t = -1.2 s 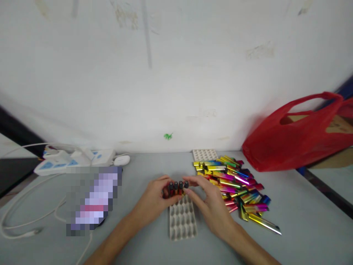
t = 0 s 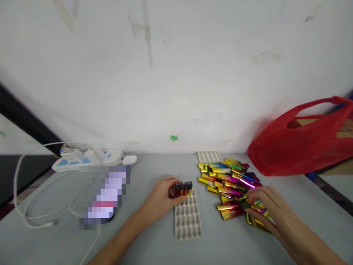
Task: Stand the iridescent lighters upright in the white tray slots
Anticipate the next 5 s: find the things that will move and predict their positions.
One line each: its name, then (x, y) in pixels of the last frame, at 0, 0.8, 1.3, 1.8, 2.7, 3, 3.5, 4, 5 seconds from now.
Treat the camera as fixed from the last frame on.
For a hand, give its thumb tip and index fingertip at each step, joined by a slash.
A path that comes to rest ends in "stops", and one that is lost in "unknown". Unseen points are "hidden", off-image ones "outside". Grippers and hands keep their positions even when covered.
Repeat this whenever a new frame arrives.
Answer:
magenta-gold iridescent lighter: (251, 202) (210, 178) (207, 184) (205, 188) (204, 189) (203, 189) (200, 185) (196, 184) (195, 187)
right hand: (244, 207)/(244, 202) (203, 173)/(202, 185) (205, 173)/(204, 193) (201, 177)/(209, 199) (201, 180)/(207, 200) (200, 180)/(206, 200) (202, 178)/(196, 187) (198, 181)/(193, 179) (208, 188)/(201, 181)

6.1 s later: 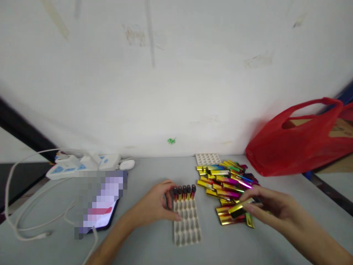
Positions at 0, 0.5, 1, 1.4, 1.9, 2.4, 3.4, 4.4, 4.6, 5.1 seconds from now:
gold-silver iridescent lighter: (243, 208) (211, 171) (211, 181) (209, 180) (209, 183) (208, 185) (210, 185) (195, 196) (186, 203) (182, 203)
left hand: (185, 225)/(181, 198) (185, 219)/(180, 199) (185, 216)/(181, 198) (187, 213)/(179, 201) (186, 213)/(180, 199) (186, 213)/(180, 200) (187, 213)/(180, 199) (187, 216)/(183, 199) stops
right hand: (244, 207)/(242, 206) (212, 161)/(208, 165) (207, 168)/(200, 175) (207, 169)/(204, 185) (203, 173)/(213, 196) (203, 179)/(212, 196) (204, 179)/(212, 195) (197, 200)/(192, 190) (188, 209)/(182, 198) (184, 208)/(178, 197)

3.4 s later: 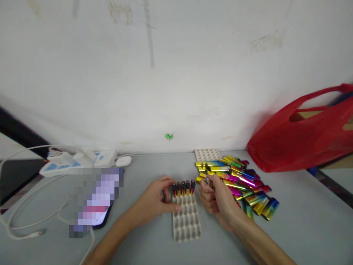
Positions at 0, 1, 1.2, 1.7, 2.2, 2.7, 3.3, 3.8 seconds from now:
gold-silver iridescent lighter: (208, 182) (193, 195) (183, 201) (179, 201) (176, 198) stops
right hand: (203, 176)/(211, 192) (194, 199)/(189, 189) (185, 209)/(179, 197) (181, 207)/(175, 195) (184, 202)/(178, 194) (202, 183)/(199, 178) (201, 182)/(198, 181) (207, 174)/(209, 176)

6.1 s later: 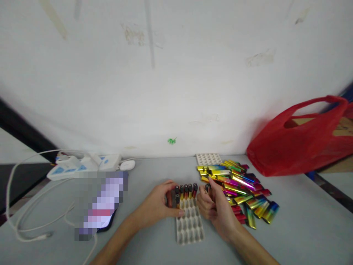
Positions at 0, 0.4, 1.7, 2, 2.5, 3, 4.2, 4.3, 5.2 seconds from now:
gold iridescent lighter: (208, 189) (208, 189) (207, 189) (207, 189) (208, 190) hidden (186, 202) (183, 201) (183, 204)

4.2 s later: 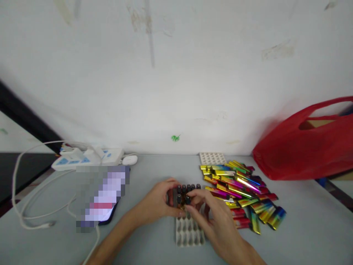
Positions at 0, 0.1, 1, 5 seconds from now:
purple-pink iridescent lighter: (220, 193) (220, 193) (215, 188) outside
right hand: (188, 208)/(188, 197) (190, 206)/(189, 196) (207, 184)/(206, 183) outside/(138, 264)

